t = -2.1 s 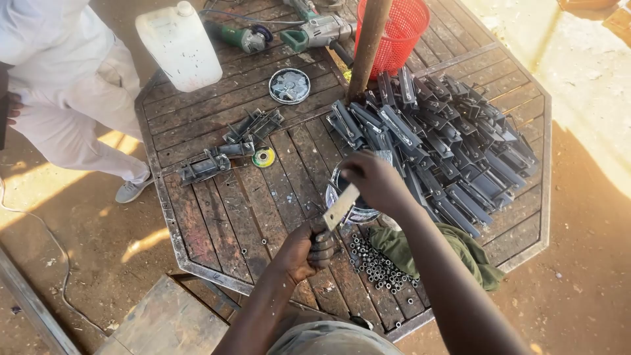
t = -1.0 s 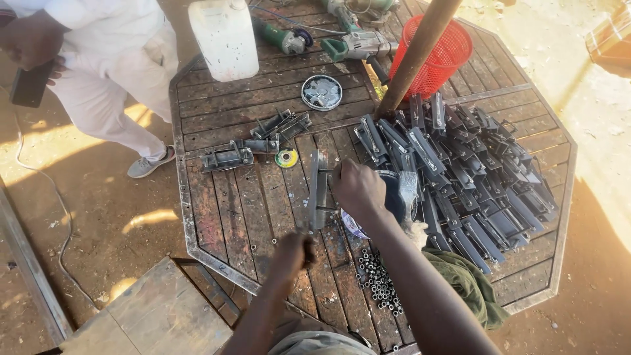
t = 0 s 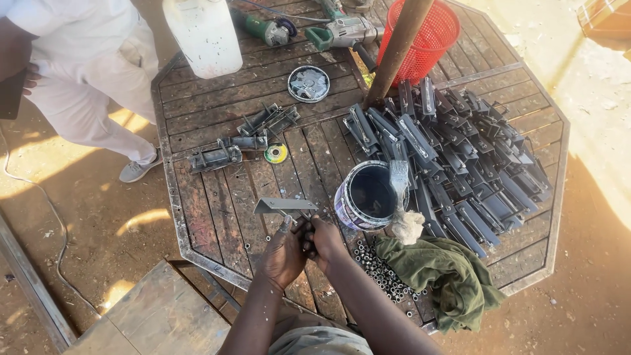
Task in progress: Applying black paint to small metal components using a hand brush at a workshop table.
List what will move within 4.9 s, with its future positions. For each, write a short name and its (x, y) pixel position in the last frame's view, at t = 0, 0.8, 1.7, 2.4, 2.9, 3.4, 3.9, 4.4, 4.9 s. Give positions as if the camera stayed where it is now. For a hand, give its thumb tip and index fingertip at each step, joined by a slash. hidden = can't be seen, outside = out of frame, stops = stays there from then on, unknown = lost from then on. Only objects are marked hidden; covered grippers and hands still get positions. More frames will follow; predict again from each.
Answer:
steel angle bracket with bolts: (286, 207) (285, 211) (299, 200) (301, 197) (316, 196) (323, 200) (323, 201) (324, 200) (325, 195)
paintbrush with rag-wrapped handle: (401, 200) (425, 182) (458, 159) (399, 157) (454, 169) (514, 174) (508, 173) (521, 177) (585, 169)
left hand: (288, 212)/(312, 219) (263, 211)/(305, 222) (276, 197)/(307, 202) (273, 191)/(316, 199) (295, 190)/(340, 193) (291, 202)/(346, 201) (299, 198)/(347, 203) (302, 195)/(344, 196) (301, 191)/(340, 197)
right hand: (316, 217)/(307, 230) (386, 203)/(412, 205) (409, 210)/(407, 200) (378, 182)/(382, 179) (435, 199)/(428, 194) (417, 204)/(411, 197) (415, 205)/(407, 202) (432, 205)/(423, 201) (438, 201)/(435, 191)

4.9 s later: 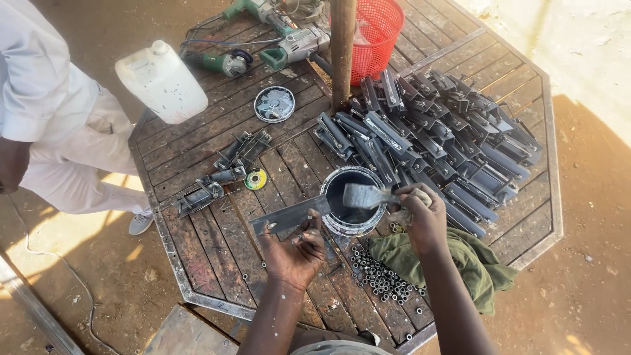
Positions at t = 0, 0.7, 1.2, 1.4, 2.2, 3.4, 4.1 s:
steel angle bracket with bolts: (290, 218) (288, 226) (286, 222) (282, 215) (317, 256) (324, 240) (323, 240)
paintbrush with rag-wrapped handle: (385, 198) (393, 194) (358, 227) (380, 222) (377, 206) (350, 176) (369, 166)
left hand: (266, 219)/(304, 217) (257, 230)/(308, 233) (260, 224)/(305, 226) (280, 224)/(301, 231) (310, 298)/(281, 242) (313, 284)/(294, 244) (319, 283)/(294, 247)
right hand: (398, 200)/(394, 191) (427, 195)/(414, 197) (369, 219)/(367, 217) (392, 220)/(389, 224) (395, 187)/(392, 200) (349, 145)/(363, 161) (383, 130)/(384, 150)

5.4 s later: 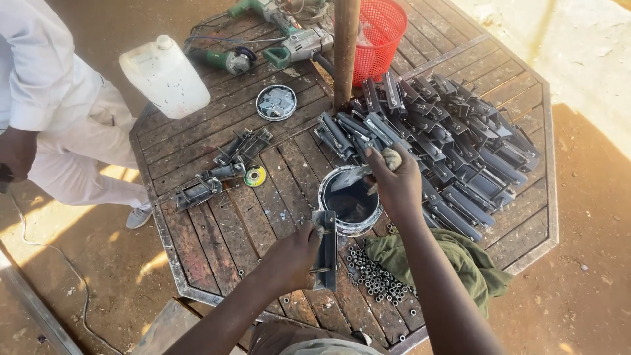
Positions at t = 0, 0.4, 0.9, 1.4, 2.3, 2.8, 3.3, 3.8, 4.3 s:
steel angle bracket with bolts: (323, 249) (325, 252) (322, 251) (314, 252) (294, 243) (307, 247) (307, 253) (317, 256) (319, 259)
paintbrush with rag-wrapped handle: (363, 172) (339, 199) (347, 194) (368, 176) (345, 186) (359, 193) (370, 201) (360, 200) (358, 201)
left hand: (306, 274)/(316, 237) (303, 268)/(320, 235) (301, 264)/(320, 233) (297, 268)/(314, 231) (278, 263)/(293, 225) (290, 266)/(309, 226) (288, 272)/(310, 232) (300, 258)/(320, 235) (307, 255)/(323, 242)
right hand: (368, 150)/(376, 167) (334, 179)/(343, 190) (346, 185)/(354, 186) (372, 176)/(375, 171) (343, 190)/(348, 182) (367, 191)/(368, 190) (375, 196)/(378, 198) (370, 185)/(369, 191) (365, 184)/(365, 191)

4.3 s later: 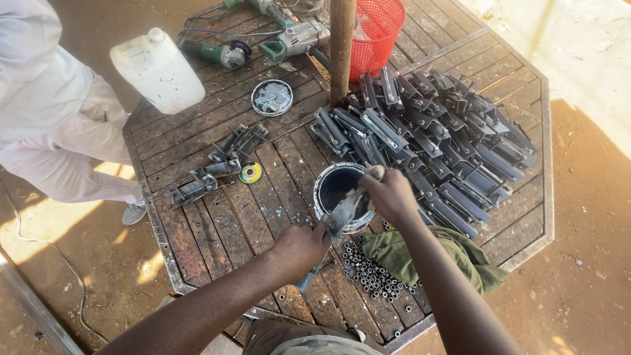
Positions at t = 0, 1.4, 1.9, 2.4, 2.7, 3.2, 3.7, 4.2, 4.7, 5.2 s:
steel angle bracket with bolts: (314, 258) (325, 249) (329, 255) (329, 248) (325, 245) (324, 240) (295, 242) (285, 252) (269, 247) (274, 253)
paintbrush with rag-wrapped handle: (354, 200) (373, 182) (365, 188) (379, 168) (389, 177) (403, 174) (416, 202) (366, 189) stops
left hand: (303, 254)/(318, 241) (299, 266)/(321, 237) (306, 269)/(328, 236) (305, 264)/(326, 232) (302, 262)/(322, 230) (306, 262)/(312, 216) (283, 246)/(285, 267) (251, 259)/(288, 280) (235, 254)/(269, 270) (237, 259)/(273, 275)
right hand: (361, 183)/(361, 189) (388, 186)/(385, 175) (382, 180)/(375, 171) (393, 167)/(389, 159) (403, 163)/(400, 163) (417, 176)/(419, 171) (451, 212)/(442, 205) (380, 219)/(370, 198) (331, 255)/(333, 255) (325, 263)/(336, 257)

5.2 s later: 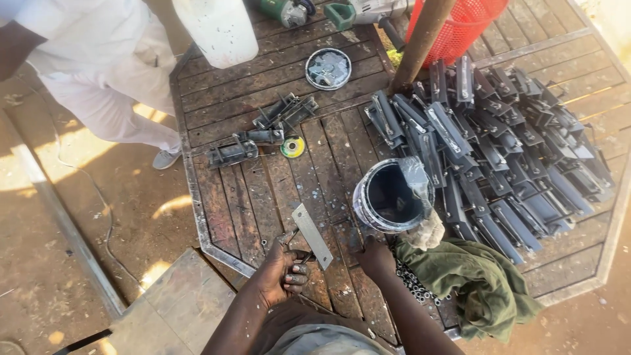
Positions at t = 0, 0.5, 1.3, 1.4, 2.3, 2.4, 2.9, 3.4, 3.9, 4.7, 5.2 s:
steel angle bracket with bolts: (312, 236) (329, 232) (374, 212) (376, 213) (388, 226) (389, 228) (422, 238) (483, 194) (491, 125) (473, 125) (473, 125)
narrow flat metal strip: hidden (378, 257) (401, 215) (403, 217) (385, 231) (385, 233) (418, 235) (492, 189) (485, 159) (476, 124) (476, 124)
steel angle bracket with bolts: (233, 154) (233, 154) (233, 154) (233, 154) (233, 154) (233, 154) (233, 154) (233, 154) (233, 154) (248, 165) (266, 225)
left hand: (274, 235)/(307, 257) (293, 228)/(328, 259) (352, 205)/(368, 244) (355, 206)/(369, 245) (370, 222)/(375, 254) (372, 224)/(374, 253) (399, 221)/(402, 256) (418, 205)/(418, 238) (350, 163)/(358, 185) (250, 172)/(229, 145) (278, 224)/(246, 211)
right hand: (355, 253)/(367, 249) (388, 290)/(387, 283) (406, 258)/(406, 246) (408, 261)/(408, 249) (391, 261)/(413, 248) (389, 266)/(414, 238) (417, 273)/(434, 247) (489, 213)/(497, 205) (471, 124)/(488, 127) (324, 225)/(314, 224) (334, 240)/(331, 236)

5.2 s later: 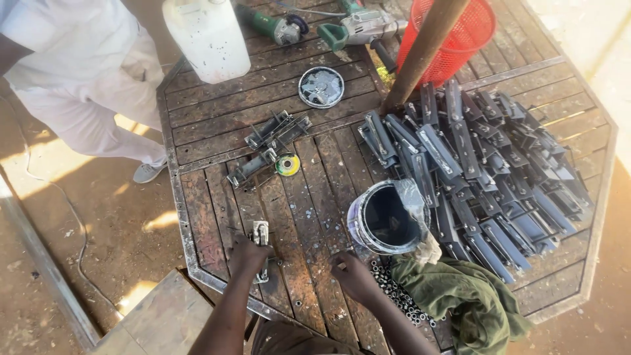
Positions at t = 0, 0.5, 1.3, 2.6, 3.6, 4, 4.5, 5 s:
steel angle bracket with bolts: (259, 250) (325, 273) (321, 274) (358, 283) (348, 290) (349, 297) (395, 321) (410, 326)
left hand: (273, 249)/(238, 236) (319, 260)/(313, 259) (316, 268)/(322, 265) (352, 278)/(353, 281) (346, 259)/(349, 266) (350, 262)/(348, 272) (411, 294)/(395, 292) (432, 305)/(409, 289)
right hand: (333, 267)/(328, 262) (334, 273)/(340, 265) (345, 268)/(345, 266) (382, 259)/(385, 271) (374, 264)/(364, 278) (373, 275)/(379, 261) (417, 306)/(418, 290) (441, 320)/(444, 307)

